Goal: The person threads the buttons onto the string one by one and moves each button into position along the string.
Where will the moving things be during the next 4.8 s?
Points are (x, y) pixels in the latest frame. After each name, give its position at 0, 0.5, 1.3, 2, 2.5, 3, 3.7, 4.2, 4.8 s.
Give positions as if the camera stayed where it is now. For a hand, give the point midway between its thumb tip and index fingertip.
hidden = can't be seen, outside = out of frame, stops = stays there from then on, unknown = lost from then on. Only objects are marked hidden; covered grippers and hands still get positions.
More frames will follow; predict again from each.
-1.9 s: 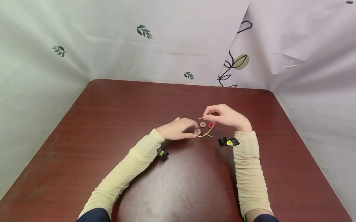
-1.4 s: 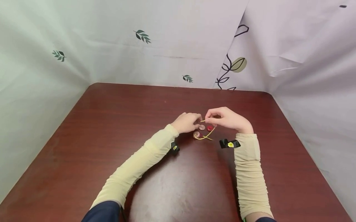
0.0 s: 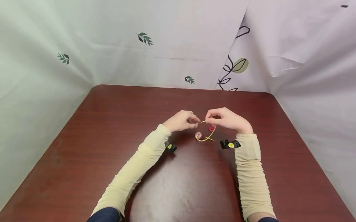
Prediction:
pale pink button: (196, 125) (192, 122) (193, 117) (193, 118) (193, 116) (192, 117) (192, 117) (193, 116) (195, 115)
left hand: (197, 124) (191, 123) (191, 118) stops
right hand: (205, 123) (202, 119) (197, 120) (197, 118) (197, 121) (197, 120) (196, 120) (195, 119) (195, 117)

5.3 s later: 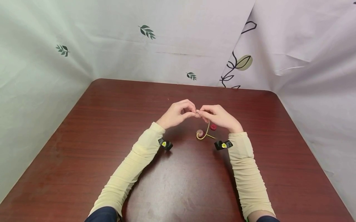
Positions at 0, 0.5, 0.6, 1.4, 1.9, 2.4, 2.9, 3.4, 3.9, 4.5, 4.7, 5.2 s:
yellow string: (207, 132) (209, 130) (209, 130) (199, 124) (195, 118) (195, 120) (193, 118) (192, 122) (187, 128) (205, 132) (205, 132) (209, 134)
pale pink button: (197, 113) (198, 113) (199, 114) (198, 120) (199, 127) (200, 131) (200, 133) stops
left hand: (194, 114) (191, 110) (191, 110) (187, 104) (186, 101) (183, 98) (177, 91) (185, 97) (195, 108) (199, 112) (200, 114) (203, 110)
right hand: (198, 116) (200, 116) (200, 116) (201, 122) (201, 128) (203, 133) (203, 134) (203, 132) (197, 109) (200, 113) (201, 116) (208, 118)

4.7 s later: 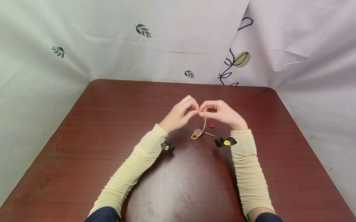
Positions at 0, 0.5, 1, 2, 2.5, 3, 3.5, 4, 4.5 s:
yellow string: (202, 131) (207, 133) (209, 133) (208, 136) (208, 137) (205, 134) (202, 132) stops
red button: (212, 125) (212, 125) (212, 125) (211, 125) (198, 117) (189, 111) (191, 107) stops
left hand: (197, 112) (200, 109) (206, 123) (210, 129) (198, 119) (188, 112) (189, 108) (190, 109) (191, 110)
right hand: (198, 114) (205, 116) (206, 118) (206, 121) (205, 120) (203, 111) (198, 109) stops

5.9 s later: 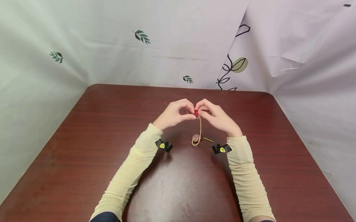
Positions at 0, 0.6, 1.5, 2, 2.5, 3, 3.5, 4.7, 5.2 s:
yellow string: (200, 135) (200, 134) (196, 129) (195, 128) (194, 127) (192, 123) (190, 124) (188, 126) (182, 131)
red button: (196, 113) (196, 113) (196, 112) (195, 114) (195, 118) (194, 126) (193, 133) (193, 139) (193, 138)
left hand: (193, 116) (192, 113) (186, 108) (183, 107) (182, 105) (181, 105) (180, 104) (178, 106) (169, 107)
right hand: (195, 112) (194, 112) (196, 114) (195, 117) (195, 120) (195, 128) (195, 136) (208, 140) (207, 136)

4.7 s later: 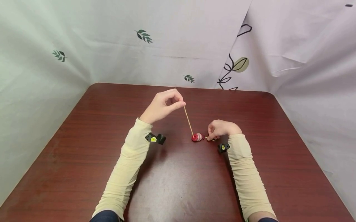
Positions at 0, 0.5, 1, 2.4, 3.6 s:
yellow string: (190, 125) (184, 130) (184, 134) (195, 126) (192, 128)
pale pink button: (196, 138) (197, 137) (200, 134) (209, 117) hidden
red button: (194, 138) (195, 137) (198, 134) (208, 120) hidden
stack of pink and dark red buttons: (200, 137) (200, 137) (202, 133) (211, 113) (199, 118)
left hand: (180, 105) (172, 106) (168, 113) (172, 123) (194, 123)
right hand: (209, 140) (209, 136) (206, 125) (217, 98) (199, 108)

